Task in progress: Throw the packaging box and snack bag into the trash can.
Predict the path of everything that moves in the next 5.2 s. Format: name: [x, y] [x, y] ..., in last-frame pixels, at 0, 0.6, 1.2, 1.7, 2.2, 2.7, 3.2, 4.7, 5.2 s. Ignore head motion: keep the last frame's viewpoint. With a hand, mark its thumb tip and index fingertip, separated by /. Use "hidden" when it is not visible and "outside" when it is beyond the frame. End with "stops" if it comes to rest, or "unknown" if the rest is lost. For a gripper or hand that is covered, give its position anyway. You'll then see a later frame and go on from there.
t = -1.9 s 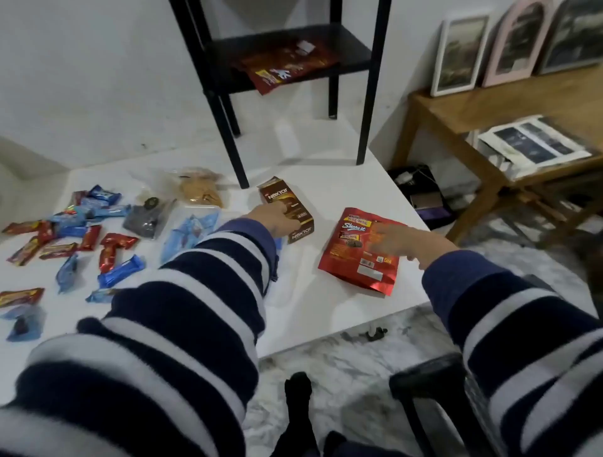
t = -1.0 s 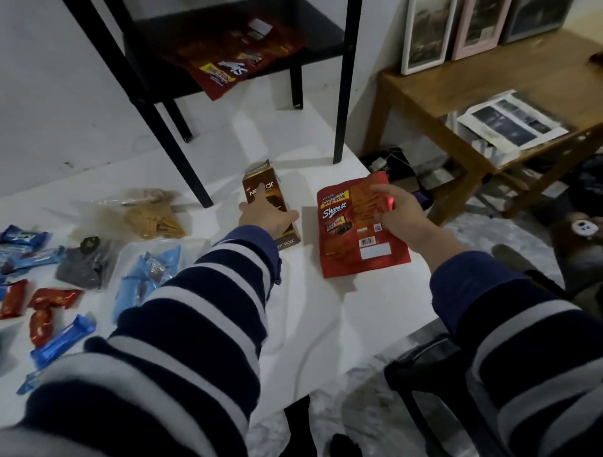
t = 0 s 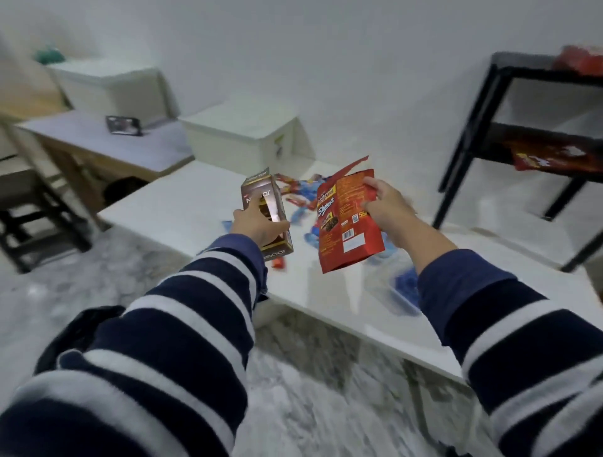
brown Nextar box: [268, 213] outside [21, 322] [68, 348] hidden hidden hidden hidden hidden
red Share It pouch: [348, 220] [118, 264] [97, 310] [113, 346] [123, 359] stops
red Astor box: [582, 59] [582, 59] [582, 59] [582, 59] [582, 59] [582, 59] [582, 59] outside outside
red Share It pouch with torn strip: [554, 156] [554, 156] [554, 156] [554, 156] [554, 156] [554, 156] [554, 156] [554, 149] [561, 136]
left hand: [288, 219]/[260, 192] [14, 290]/outside [34, 314]/[17, 320] [75, 346]/[63, 349] [45, 305]/[46, 299] [96, 212]/[107, 199] [285, 220]/[295, 209] [587, 81]/outside [584, 33]/outside
right hand: [363, 203]/[364, 178] [92, 243]/[97, 219] [70, 295]/[68, 279] [97, 333]/[92, 338] [71, 295]/[75, 294] [120, 213]/[131, 207] [329, 237]/[339, 227] [530, 157]/[558, 148] [549, 146]/[584, 124]

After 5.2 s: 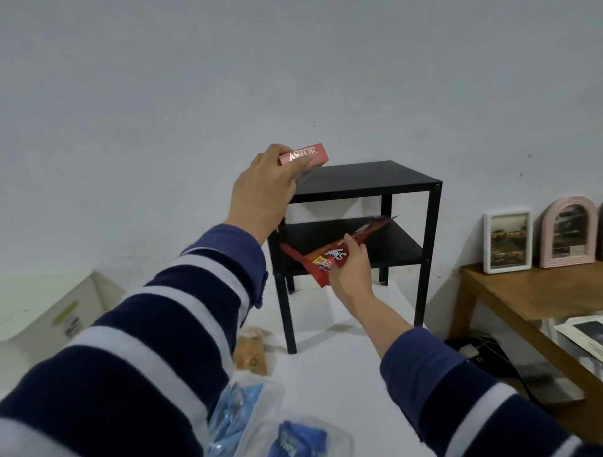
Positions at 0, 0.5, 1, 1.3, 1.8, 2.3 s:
red Astor box: [303, 157] outside outside hidden hidden hidden
red Share It pouch with torn strip: [334, 251] [86, 396] outside outside hidden outside
left hand: [290, 175]/[304, 153] outside outside unknown
right hand: [328, 264]/[346, 234] [101, 394]/[126, 320] outside outside outside outside

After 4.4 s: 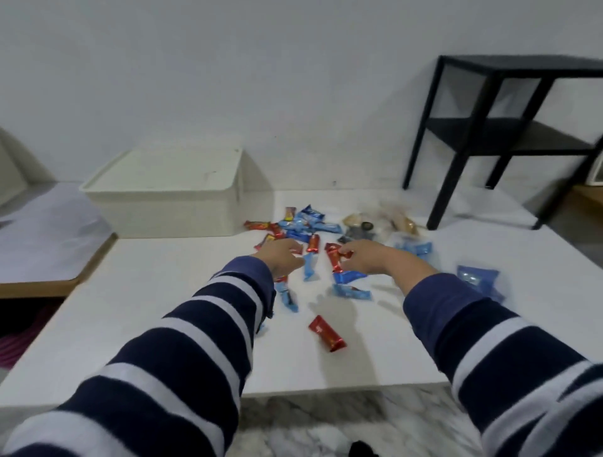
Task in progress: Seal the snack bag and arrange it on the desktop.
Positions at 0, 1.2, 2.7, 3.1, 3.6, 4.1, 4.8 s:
left hand: [304, 259]/[301, 248] [360, 214]/[349, 203] [358, 242]/[339, 206] stops
right hand: [341, 264]/[339, 251] [367, 200]/[370, 203] [371, 206]/[372, 209] [366, 202]/[367, 206] [360, 203]/[361, 205] [355, 201]/[354, 204] [350, 197]/[349, 199]

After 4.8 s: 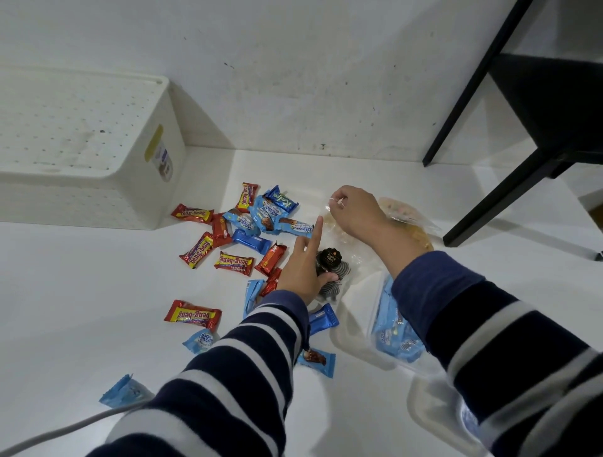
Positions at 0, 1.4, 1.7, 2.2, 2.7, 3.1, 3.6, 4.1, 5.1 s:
clear bag of dark snacks: [331, 265] [333, 267] [328, 262] [318, 259] [248, 144] [238, 140] stops
clear bag of pastel snacks: [402, 212] [402, 212] [402, 212] [402, 212] [402, 212] [402, 212] [402, 212] [389, 215] [339, 231]
left hand: [336, 274]/[318, 216] [333, 222]/[335, 231] [333, 278]/[302, 231] [303, 279]/[290, 234] [243, 164]/[223, 130] [237, 160]/[220, 129] [273, 187]/[276, 166] [366, 229]/[366, 211] [348, 246]/[325, 202]
right hand: [332, 200]/[330, 203] [359, 221]/[356, 231] [362, 213]/[358, 217] [332, 270]/[338, 233] [260, 152]/[264, 117] [238, 156]/[242, 122] [295, 177]/[287, 168] [400, 230]/[397, 215] [388, 195]/[373, 197]

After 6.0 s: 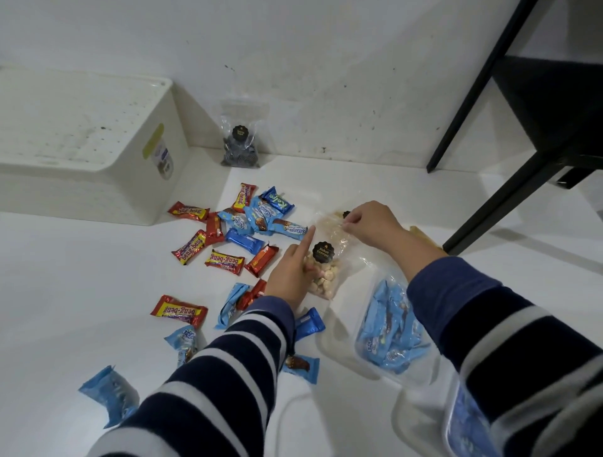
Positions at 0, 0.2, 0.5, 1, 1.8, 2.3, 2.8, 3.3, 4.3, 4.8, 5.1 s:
clear bag of pastel snacks: [324, 262] [324, 262] [325, 265] [330, 267] [332, 269] [322, 264] [324, 265] [326, 263] [321, 258] [280, 157] [278, 146]
left hand: [316, 268]/[310, 225] [315, 270]/[311, 226] [314, 273]/[313, 229] [311, 274]/[323, 230] [314, 273]/[326, 231] [312, 267]/[313, 225] [316, 268]/[318, 225] [331, 216]/[331, 230] [306, 275]/[308, 236] [280, 172]/[266, 143] [273, 157]/[266, 133]
right hand: [349, 225]/[347, 228] [344, 222]/[342, 226] [346, 220]/[343, 229] [342, 217]/[338, 222] [337, 218]/[334, 221] [365, 234]/[354, 233] [360, 231]/[359, 236] [340, 225]/[338, 230] [340, 262]/[334, 225] [288, 162]/[292, 129] [285, 150]/[289, 123]

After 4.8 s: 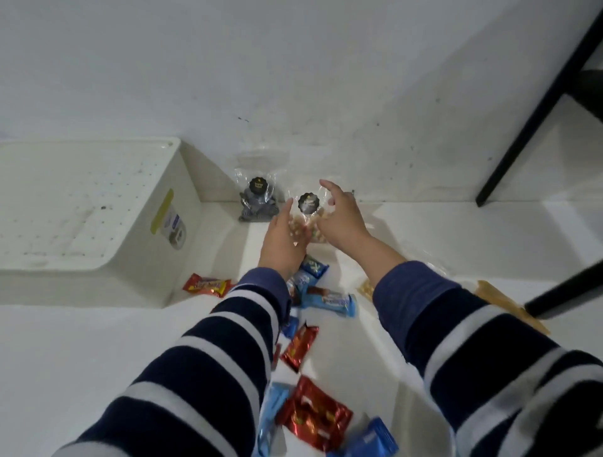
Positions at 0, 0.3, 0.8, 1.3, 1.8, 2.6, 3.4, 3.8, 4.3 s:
clear bag of pastel snacks: [309, 213] [303, 197] [307, 200] stops
clear bag of small yellow snacks: [369, 287] [369, 287] [369, 287] [403, 295] [389, 336] [384, 371] stops
left hand: [312, 232]/[292, 198] [299, 211]/[288, 184] [370, 253]/[364, 232] [415, 305]/[385, 268] [395, 362]/[352, 291] [390, 397]/[343, 316] [387, 396]/[346, 314] stops
right hand: [320, 220]/[321, 180] [313, 203]/[314, 170] [408, 237]/[386, 228] [443, 262]/[433, 256] [417, 281]/[407, 281] [424, 313]/[421, 308] [401, 300]/[395, 301] [385, 299]/[378, 299] [371, 294]/[365, 297]

